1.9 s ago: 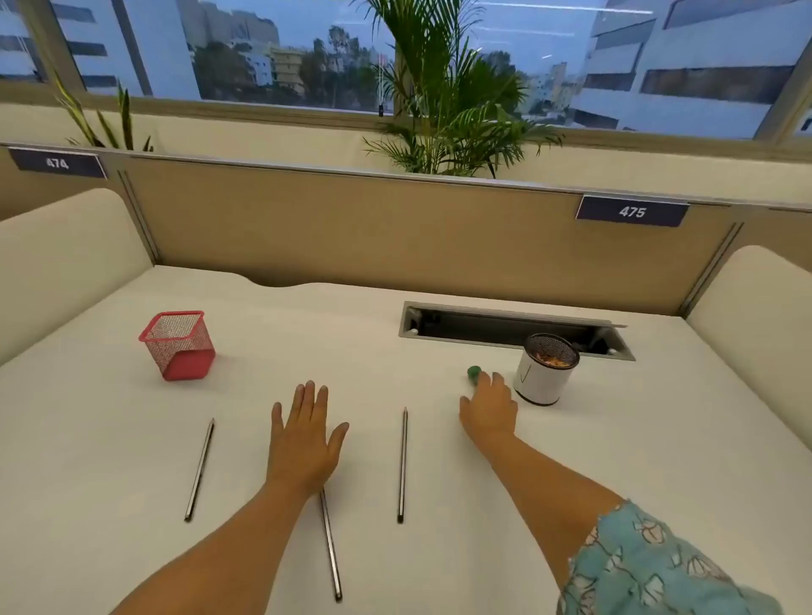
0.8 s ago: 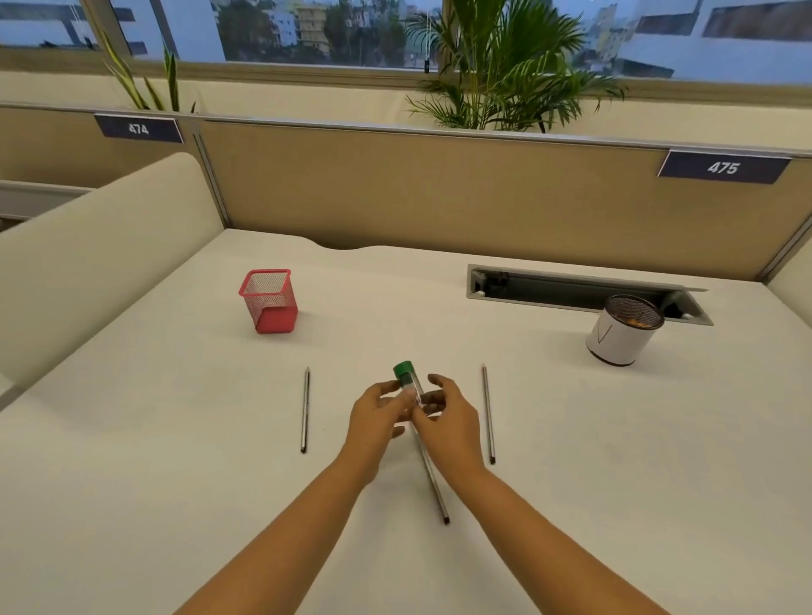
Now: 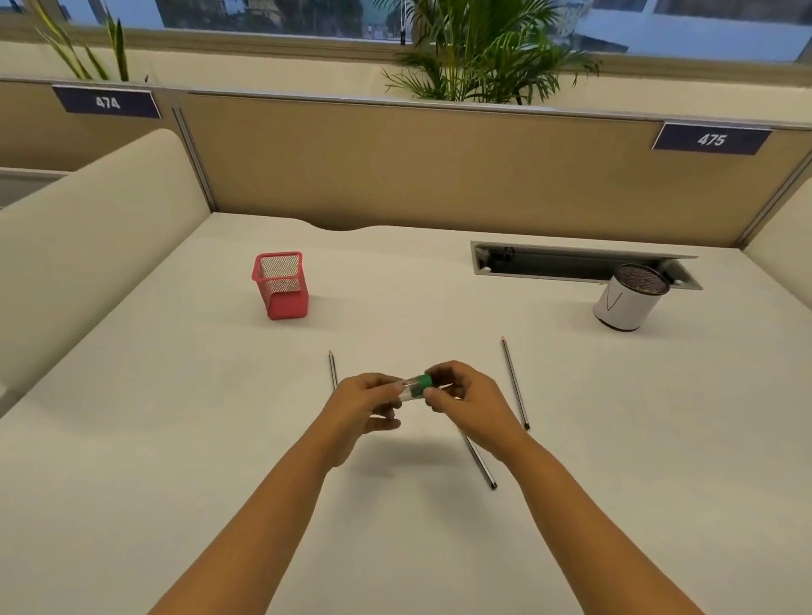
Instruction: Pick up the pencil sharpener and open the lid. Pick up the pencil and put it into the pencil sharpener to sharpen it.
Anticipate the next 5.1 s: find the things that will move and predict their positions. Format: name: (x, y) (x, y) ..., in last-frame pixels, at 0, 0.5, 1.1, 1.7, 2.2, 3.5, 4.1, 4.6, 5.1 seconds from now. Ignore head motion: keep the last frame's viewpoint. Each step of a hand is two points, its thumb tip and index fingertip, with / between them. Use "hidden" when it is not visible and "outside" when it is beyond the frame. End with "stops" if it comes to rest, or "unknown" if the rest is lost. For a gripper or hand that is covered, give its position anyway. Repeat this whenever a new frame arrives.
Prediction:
clear pencil sharpener with green lid: (414, 387) (396, 376) (377, 375) (376, 367) (376, 362) (395, 348) (400, 345) stops
black and silver striped pencil: (472, 449) (472, 449) (462, 431) (452, 393) (448, 395) (445, 402) (456, 414) (462, 392) (461, 416)
left hand: (401, 389)/(407, 386) (405, 371)/(405, 370) (382, 362)/(383, 372) (382, 353)/(383, 368) (387, 349)/(386, 362) (402, 344)/(410, 346) (412, 347)/(417, 348) stops
right hand: (427, 389)/(423, 373) (421, 394)/(421, 379) (454, 431)/(471, 425) (465, 396)/(461, 393) (462, 398)/(464, 397) (450, 403)/(438, 422) (448, 405)/(449, 419) (461, 386)/(464, 394) (449, 404)/(444, 416)

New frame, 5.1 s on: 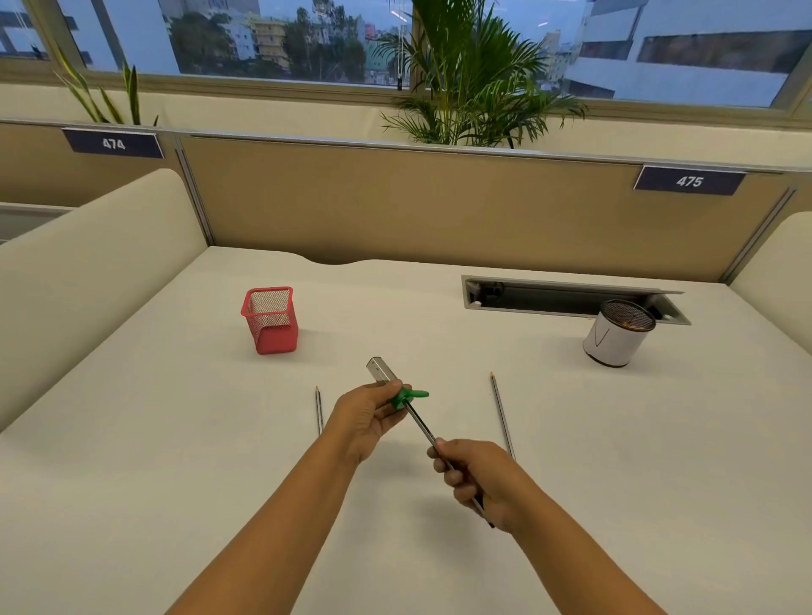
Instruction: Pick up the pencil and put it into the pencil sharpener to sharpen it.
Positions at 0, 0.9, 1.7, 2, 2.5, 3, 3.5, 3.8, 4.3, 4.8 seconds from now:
clear pencil sharpener with green lid: (390, 382) (393, 386) (380, 396) (389, 388) (382, 390) (394, 384) (386, 389) (392, 391) (395, 378) (400, 378)
black and silver striped pencil: (444, 458) (449, 464) (449, 433) (448, 452) (449, 428) (449, 460) (452, 432) (449, 442) stops
right hand: (434, 444)/(427, 458) (432, 446)/(435, 456) (456, 434)/(452, 437) (450, 452)/(445, 453) (446, 440)/(448, 438) (439, 457)/(440, 460) (445, 442)/(448, 439) (448, 441)/(447, 447) (438, 440)/(443, 441) (452, 443)/(450, 444)

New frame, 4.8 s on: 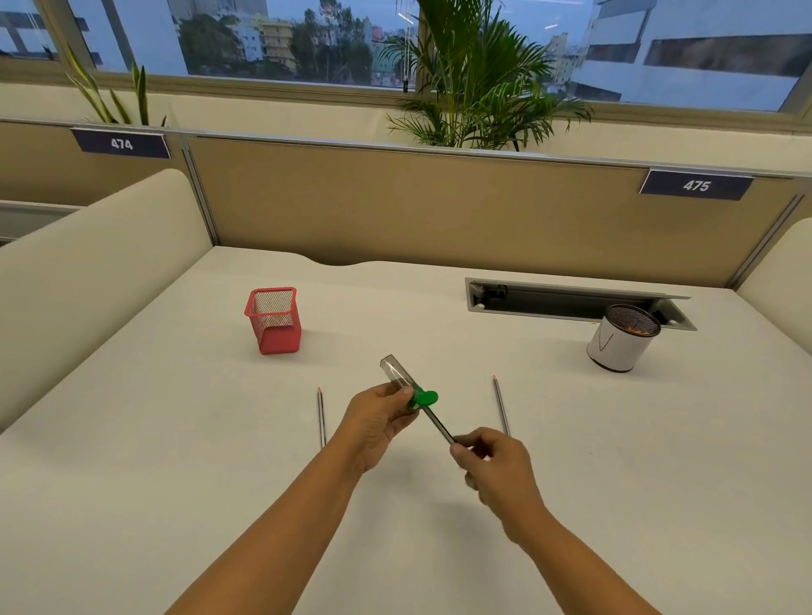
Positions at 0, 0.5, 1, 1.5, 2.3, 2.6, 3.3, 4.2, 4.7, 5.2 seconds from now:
black and silver striped pencil: (454, 444) (457, 434) (461, 431) (451, 443) (463, 451) (449, 435) (458, 460) (456, 430) (455, 452) (460, 432)
left hand: (413, 392)/(417, 387) (410, 396)/(422, 383) (410, 382)/(412, 383) (406, 388)/(409, 386) (409, 384)/(415, 383) (400, 390)/(402, 392) (405, 391)/(412, 391) (400, 392)/(399, 396) (400, 391)/(405, 390) (402, 389)/(404, 391)
right hand: (454, 446)/(452, 447) (460, 436)/(457, 438) (463, 437)/(460, 436) (456, 440)/(449, 449) (458, 446)/(452, 450) (447, 430)/(453, 432) (455, 454)/(450, 459) (467, 440)/(461, 429) (460, 451)/(442, 460) (467, 438)/(463, 437)

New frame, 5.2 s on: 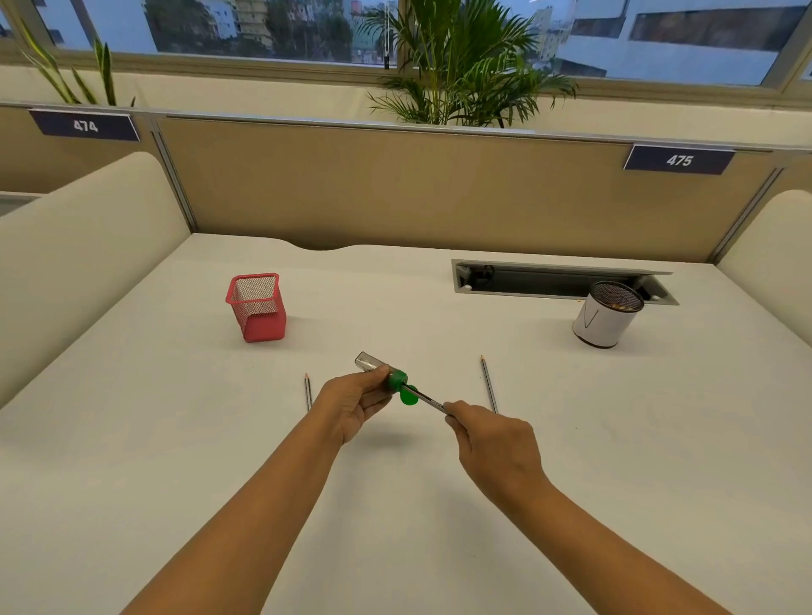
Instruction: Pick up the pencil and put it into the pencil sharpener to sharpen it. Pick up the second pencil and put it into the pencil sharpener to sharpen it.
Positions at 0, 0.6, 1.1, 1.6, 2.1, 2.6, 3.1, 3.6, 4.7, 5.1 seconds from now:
clear pencil sharpener with green lid: (382, 372) (380, 372) (385, 372) (381, 372) (388, 373) (392, 370) (389, 372) (361, 365) (352, 389) (354, 390)
black and silver striped pencil: (447, 412) (441, 420) (447, 415) (445, 419) (446, 423) (447, 415) (441, 427) (454, 437) stops
left hand: (389, 372)/(391, 374) (386, 376)/(389, 377) (393, 375)/(394, 376) (389, 372)/(389, 375) (395, 376)/(398, 376) (404, 367)/(406, 373) (397, 375)/(404, 378) (370, 364)/(375, 368) (362, 391)/(365, 392) (365, 390)/(369, 392)
right hand: (454, 417)/(450, 417) (444, 415)/(439, 421) (448, 414)/(444, 419) (441, 417)/(444, 409) (448, 421)/(444, 425) (450, 413)/(444, 421) (445, 429)/(434, 436) (454, 437)/(444, 444) (453, 430)/(452, 419) (485, 411)/(498, 398)

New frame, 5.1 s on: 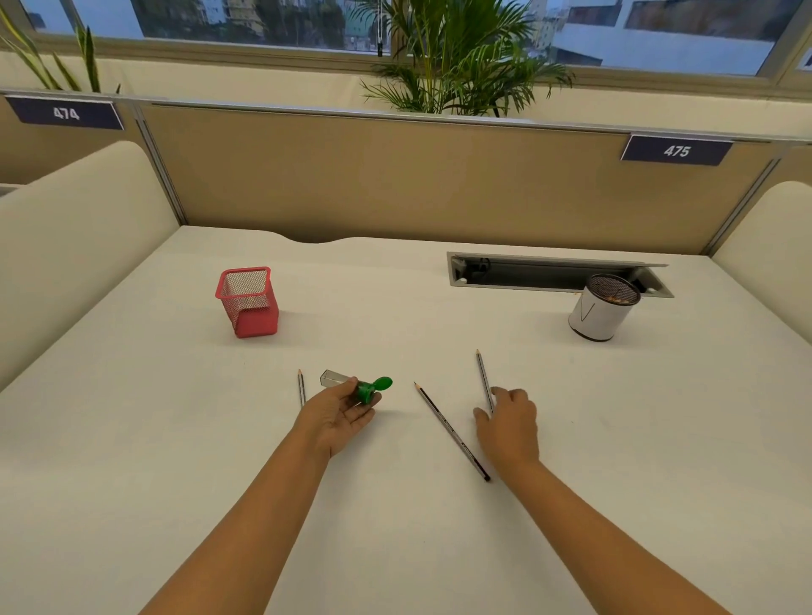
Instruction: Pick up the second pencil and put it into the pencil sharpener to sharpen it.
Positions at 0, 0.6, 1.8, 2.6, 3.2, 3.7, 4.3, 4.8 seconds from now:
clear pencil sharpener with green lid: (349, 385) (363, 378) (381, 362) (371, 361) (382, 356) (376, 357) (376, 361) (378, 366)
black and silver striped pencil: (488, 396) (468, 385) (441, 422) (431, 406) (432, 421) (437, 408) (428, 413) (435, 423)
left hand: (360, 385)/(364, 388) (374, 371)/(377, 380) (393, 368)/(395, 370) (383, 352)/(382, 362) (386, 357)/(393, 358) (390, 355)/(387, 359) (389, 359)/(386, 365) (389, 363)/(389, 368)
right hand: (482, 405)/(495, 392) (486, 401)/(474, 393) (447, 424)/(436, 412) (438, 422)/(436, 418) (431, 422)/(433, 428) (439, 412)/(439, 412) (423, 413)/(430, 413) (434, 423)/(433, 424)

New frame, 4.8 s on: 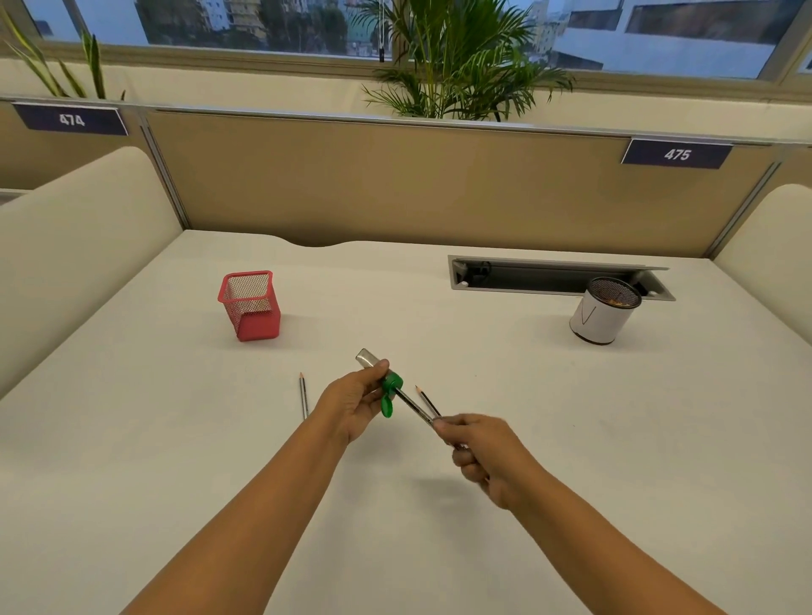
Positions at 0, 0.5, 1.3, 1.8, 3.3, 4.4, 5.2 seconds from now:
clear pencil sharpener with green lid: (379, 369) (376, 366) (376, 364) (379, 367) (392, 352) (387, 356) (373, 363)
black and silver striped pencil: (435, 426) (433, 415) (428, 420) (432, 419) (447, 426) (444, 428) (454, 423)
left hand: (390, 366)/(390, 372) (390, 360)/(384, 368) (391, 362)/(386, 369) (392, 365)/(389, 372) (404, 364)/(410, 363) (399, 366)/(405, 367) (388, 363)/(387, 366)
right hand: (435, 427)/(434, 427) (430, 418)/(433, 410) (423, 417)/(423, 422) (431, 417)/(431, 424) (438, 416)/(435, 420) (435, 418)/(421, 429) (452, 422)/(446, 426)

